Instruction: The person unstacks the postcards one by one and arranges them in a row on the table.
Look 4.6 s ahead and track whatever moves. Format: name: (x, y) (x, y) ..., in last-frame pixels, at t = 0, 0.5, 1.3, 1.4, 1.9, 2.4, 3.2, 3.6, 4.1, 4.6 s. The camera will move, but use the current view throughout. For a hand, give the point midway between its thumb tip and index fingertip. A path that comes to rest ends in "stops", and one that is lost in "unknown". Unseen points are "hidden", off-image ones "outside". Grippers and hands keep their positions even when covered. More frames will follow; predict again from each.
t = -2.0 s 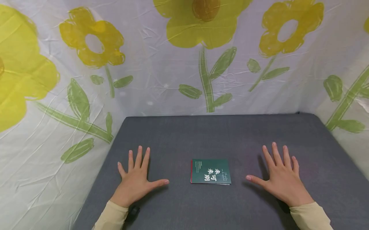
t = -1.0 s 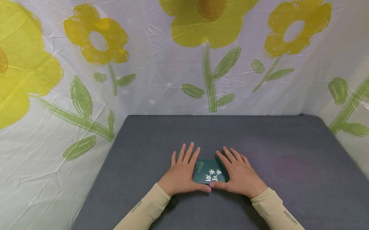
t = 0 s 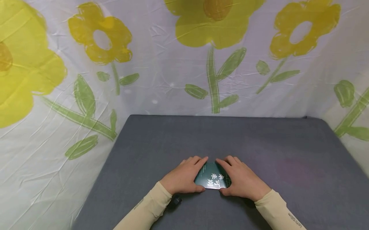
green postcard with large white calligraphy: (212, 175) (212, 176) (192, 163) (184, 158) (157, 146) (150, 144) stops
left hand: (203, 172) (203, 173) (183, 160) (176, 157) (150, 144) (145, 142) (165, 146) (200, 170) (201, 174) (201, 174)
right hand: (215, 174) (215, 175) (195, 163) (188, 159) (162, 147) (156, 144) (181, 151) (210, 172) (212, 176) (212, 176)

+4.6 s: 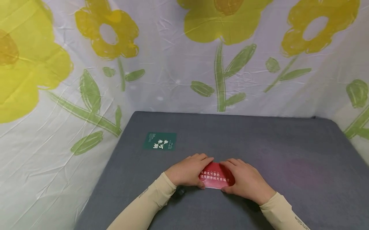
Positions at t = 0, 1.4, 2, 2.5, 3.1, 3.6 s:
red postcard: (216, 176) (197, 153) (189, 143) (189, 143) (192, 144) (192, 144)
left hand: (206, 173) (188, 152) (180, 142) (181, 142) (188, 147) (209, 169)
right hand: (218, 175) (200, 154) (191, 144) (191, 144) (200, 148) (216, 171)

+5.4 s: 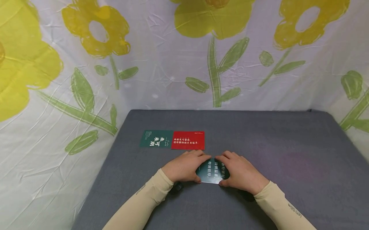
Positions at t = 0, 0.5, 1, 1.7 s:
green postcard with three text columns: (213, 170) (214, 170) (214, 169) (219, 155)
left hand: (203, 169) (203, 169) (204, 167) (209, 154)
right hand: (214, 170) (214, 170) (214, 168) (221, 154)

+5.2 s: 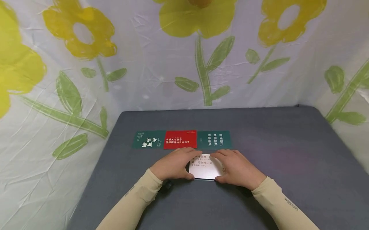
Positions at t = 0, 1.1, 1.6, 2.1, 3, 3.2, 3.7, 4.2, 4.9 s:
pale pink postcard: (208, 166) (249, 141) (250, 140) stops
left hand: (195, 165) (236, 141) (237, 139) (235, 138) (198, 167) (197, 167) (196, 167) (196, 167) (204, 162)
right hand: (210, 168) (250, 143) (251, 141) (248, 139) (212, 170) (212, 169) (212, 169) (212, 169) (219, 163)

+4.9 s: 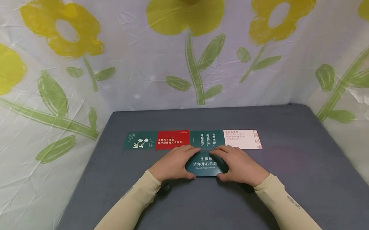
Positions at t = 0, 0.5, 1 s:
green postcard with two text lines: (206, 164) (238, 147) (269, 138)
left hand: (195, 163) (226, 145) (259, 136)
right hand: (211, 163) (243, 148) (272, 138)

